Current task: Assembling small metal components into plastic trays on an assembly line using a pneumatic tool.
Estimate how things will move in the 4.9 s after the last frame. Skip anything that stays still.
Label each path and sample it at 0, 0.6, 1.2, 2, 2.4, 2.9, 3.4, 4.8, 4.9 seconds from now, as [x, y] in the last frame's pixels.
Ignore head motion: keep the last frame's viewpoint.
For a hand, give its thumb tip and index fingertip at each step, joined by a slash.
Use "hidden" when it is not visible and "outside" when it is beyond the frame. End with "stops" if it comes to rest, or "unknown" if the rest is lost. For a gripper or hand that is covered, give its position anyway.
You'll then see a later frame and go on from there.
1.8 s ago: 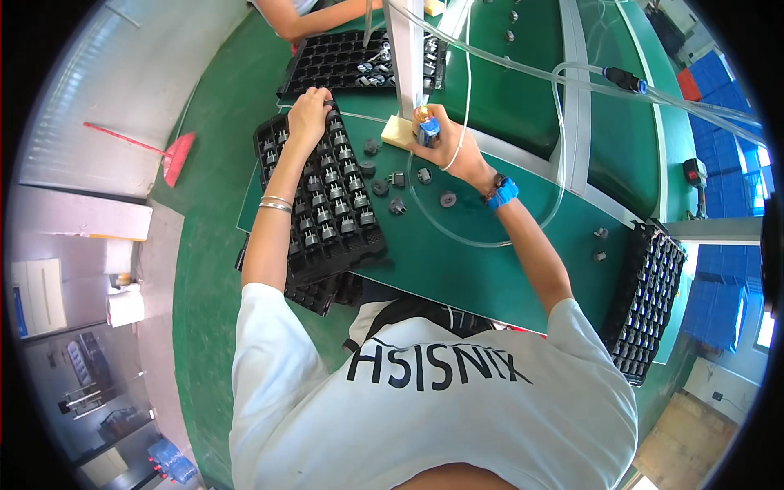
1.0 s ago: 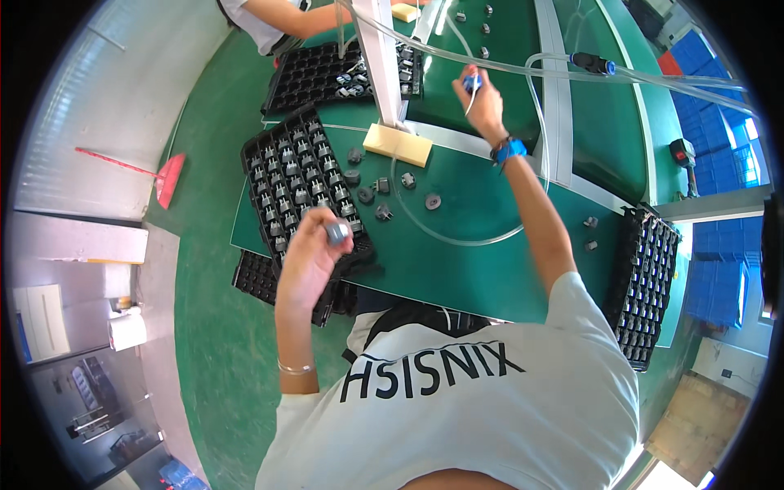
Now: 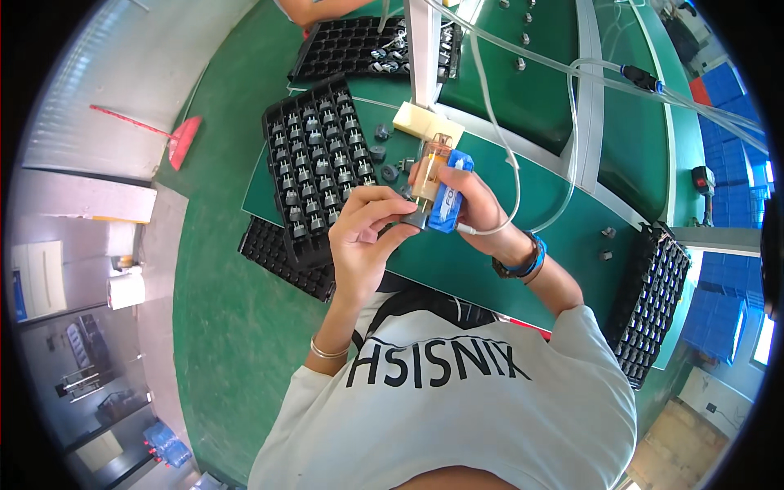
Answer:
blue and amber corded tool: [441, 181] [457, 114] [441, 113] [516, 69] [527, 70] [439, 182] [464, 121] [470, 94] [503, 78]
gray two-pin plug: [415, 218] [436, 129] hidden hidden hidden [529, 39] stops
gray two-pin plug: hidden hidden [270, 127] [310, 206] [358, 222] [415, 214] [441, 132] hidden hidden
gray two-pin plug: hidden hidden hidden hidden hidden hidden hidden [325, 167] [330, 185]
left hand: [415, 232]/[411, 207] [324, 182]/[313, 166] [274, 133]/[274, 124] [298, 212]/[298, 199] [351, 234]/[344, 207] [415, 227]/[410, 205] [335, 154]/[331, 140] [315, 169]/[319, 157] [319, 189]/[323, 177]
right hand: [442, 167]/[410, 171] [440, 118]/[445, 107] [426, 135]/[440, 99] [503, 68]/[513, 61] [513, 66]/[524, 57] [439, 172]/[411, 176] [454, 123]/[450, 123] [454, 97]/[459, 90] [488, 79]/[498, 74]

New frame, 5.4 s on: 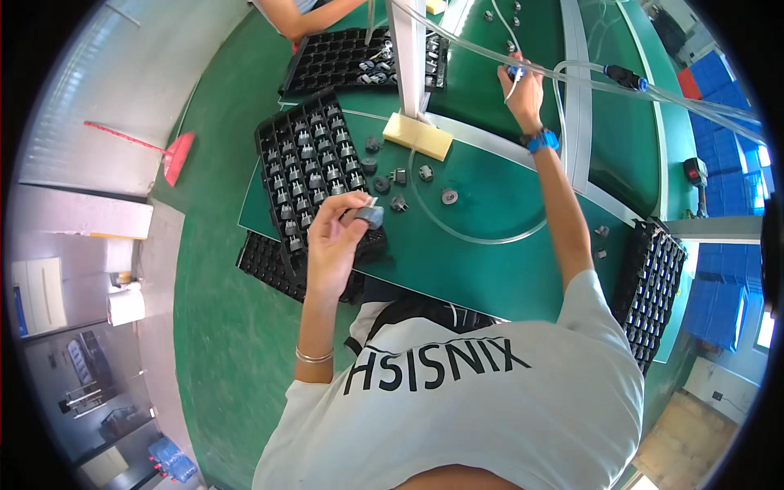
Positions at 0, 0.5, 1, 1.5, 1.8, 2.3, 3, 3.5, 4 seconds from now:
blue and amber corded tool: [516, 72] [431, 182] [458, 134] [429, 124] [427, 127] [452, 106] [500, 84] [424, 186] [445, 121]
gray two-pin plug: [370, 216] [411, 217] [433, 147] hidden hidden hidden hidden [508, 63] [508, 63]
gray two-pin plug: hidden hidden hidden [292, 127] [296, 123] [310, 188] [362, 218] [399, 223] [426, 137]
left hand: [365, 222]/[359, 204] [407, 228]/[400, 205] [345, 168]/[338, 155] [295, 131]/[295, 121] [290, 125]/[288, 118] [298, 193]/[297, 179] [359, 225]/[351, 209] [402, 233]/[393, 212] [321, 143]/[315, 130]
right hand: [502, 66]/[514, 60] [433, 161]/[406, 172] [450, 127]/[444, 122] [418, 138]/[426, 112] [413, 151]/[426, 115] [435, 109]/[448, 98] [485, 80]/[488, 77] [421, 176]/[398, 184] [429, 131]/[432, 116]

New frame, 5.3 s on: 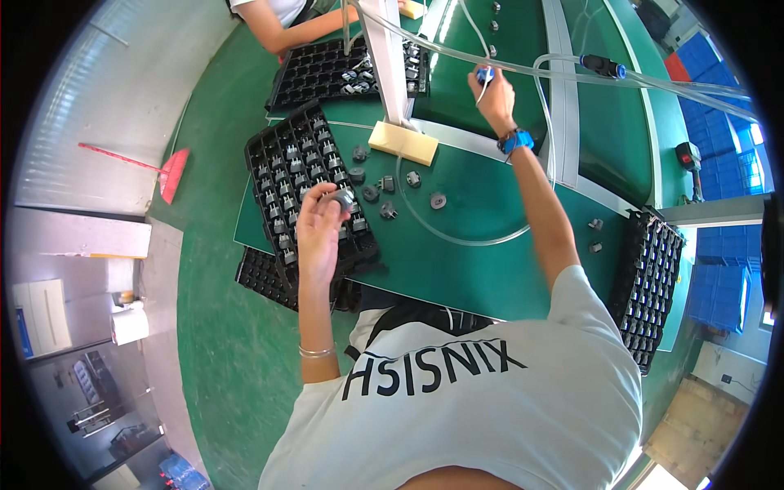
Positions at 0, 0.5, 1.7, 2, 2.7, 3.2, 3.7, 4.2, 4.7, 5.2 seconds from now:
blue and amber corded tool: [485, 75] [491, 77] [442, 121] [414, 130] [414, 127] [496, 72] [433, 150] [429, 196] [425, 201] [420, 130]
gray two-pin plug: [342, 200] [368, 196] [421, 139] hidden hidden hidden [477, 70] [477, 70] [477, 70] hidden
gray two-pin plug: hidden hidden hidden [317, 123] [338, 152] [341, 230] [392, 218] [406, 234] [408, 230] hidden
left hand: [333, 202]/[331, 186] [369, 205]/[359, 185] [327, 145]/[318, 129] [318, 126]/[315, 116] [322, 157]/[326, 144] [331, 234]/[332, 213] [392, 229]/[380, 207] [406, 242]/[399, 222] [410, 241]/[397, 215] [292, 159]/[289, 147]
right hand: [471, 75]/[482, 69] [473, 73]/[480, 68] [424, 126]/[427, 116] [405, 142]/[412, 124] [402, 139]/[411, 115] [486, 70]/[494, 65] [442, 129]/[418, 134] [431, 182]/[404, 197] [427, 186]/[401, 193] [405, 138]/[416, 121]

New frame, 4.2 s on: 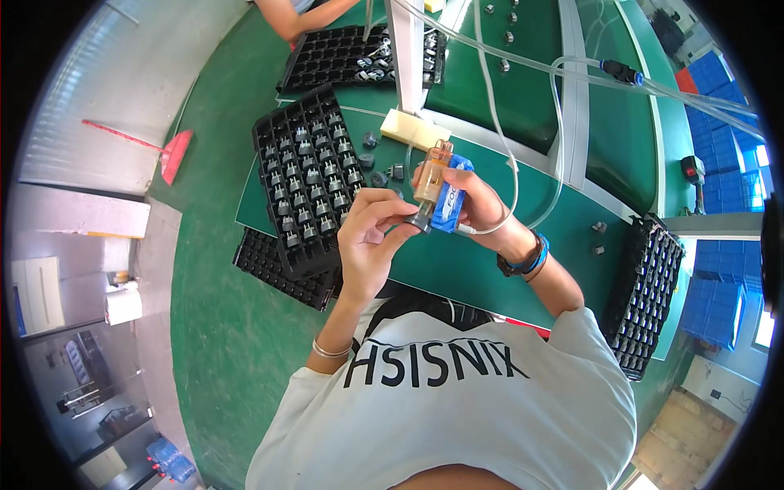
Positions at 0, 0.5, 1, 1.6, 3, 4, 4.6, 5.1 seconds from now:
blue and amber corded tool: [442, 184] [436, 190] [433, 120] [426, 121] [481, 96] [428, 122] stops
gray two-pin plug: [419, 219] [417, 216] hidden hidden hidden [503, 54] stops
gray two-pin plug: hidden hidden hidden [299, 129] [383, 216] hidden hidden hidden
gray two-pin plug: hidden hidden hidden hidden hidden hidden [280, 144] [312, 156]
left hand: [416, 229]/[411, 207] [419, 228]/[408, 201] [300, 141]/[298, 129] [299, 134]/[300, 129] [383, 229]/[373, 203] [281, 150]/[280, 139] [285, 147]/[281, 138] [304, 162]/[305, 149]
right hand: [446, 170]/[416, 184] [439, 175]/[412, 180] [417, 127]/[429, 112] [412, 151]/[425, 109] [474, 93]/[469, 86] [418, 129]/[425, 113] stops

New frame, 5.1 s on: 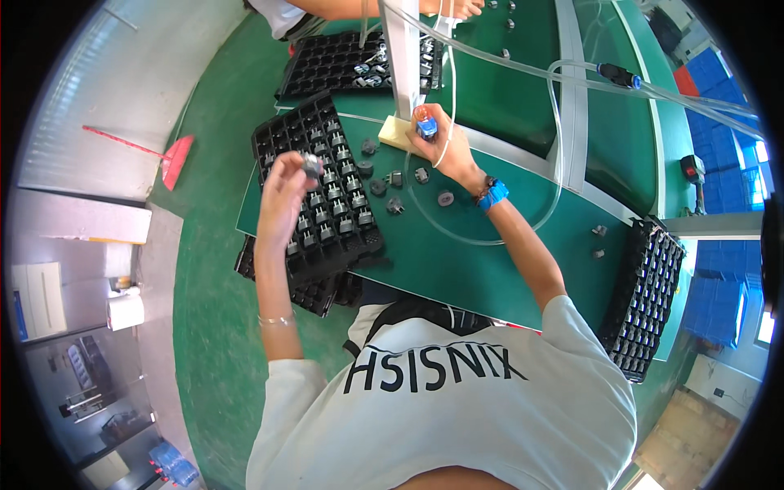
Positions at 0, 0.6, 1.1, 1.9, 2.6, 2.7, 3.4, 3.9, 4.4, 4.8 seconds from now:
blue and amber corded tool: [426, 125] [506, 74] [414, 186] [442, 124] [423, 127] [423, 127] [399, 136] [405, 135] [410, 173] [412, 189]
gray two-pin plug: [311, 165] [337, 237] [386, 228] [427, 138] hidden hidden hidden [394, 161] stops
gray two-pin plug: hidden hidden hidden hidden [266, 156] [270, 157] [349, 196] [364, 191] [393, 210] [396, 221]
left hand: [303, 172]/[303, 159] [329, 246]/[324, 227] [383, 238]/[377, 218] [266, 172]/[264, 160] [262, 159]/[260, 151] [264, 160]/[263, 153] [340, 198]/[343, 186] [357, 195]/[356, 181] [391, 219]/[389, 199] [400, 227]/[380, 205]
right hand: [411, 138]/[424, 115] [496, 75]/[505, 65] [417, 171]/[390, 179] [427, 128]/[431, 119] [410, 145]/[421, 117] [409, 144]/[420, 118] [389, 151]/[395, 125] [387, 149]/[395, 130] [411, 158]/[387, 171] [408, 180]/[392, 190]

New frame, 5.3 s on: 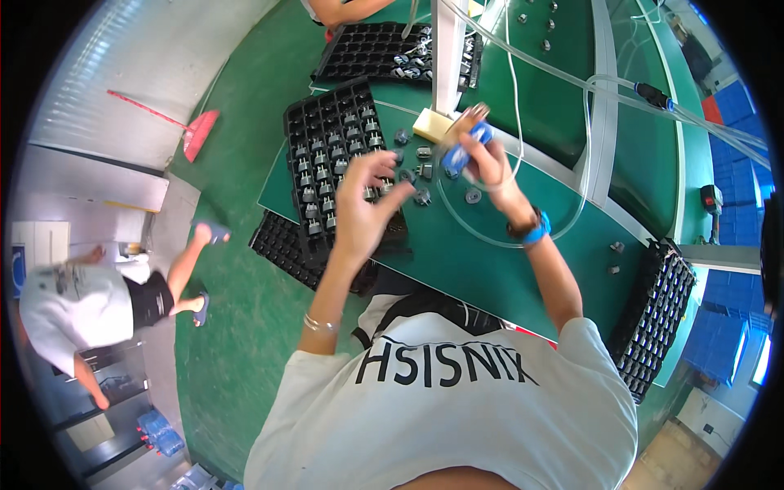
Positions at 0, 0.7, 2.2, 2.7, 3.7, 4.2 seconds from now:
blue and amber corded tool: [467, 138] [460, 126] [457, 121] [462, 121] [455, 124] [521, 83]
gray two-pin plug: hidden [346, 120] [405, 220] [410, 226] [413, 228] [403, 232]
left hand: [410, 189]/[394, 158] [349, 124]/[347, 115] [393, 221]/[400, 206] [398, 226]/[404, 213] [404, 232]/[407, 218] [398, 237]/[399, 219]
right hand: [460, 140]/[453, 133] [446, 144]/[460, 112] [445, 135]/[453, 110] [445, 133]/[455, 116] [442, 135]/[452, 115] [507, 82]/[517, 72]

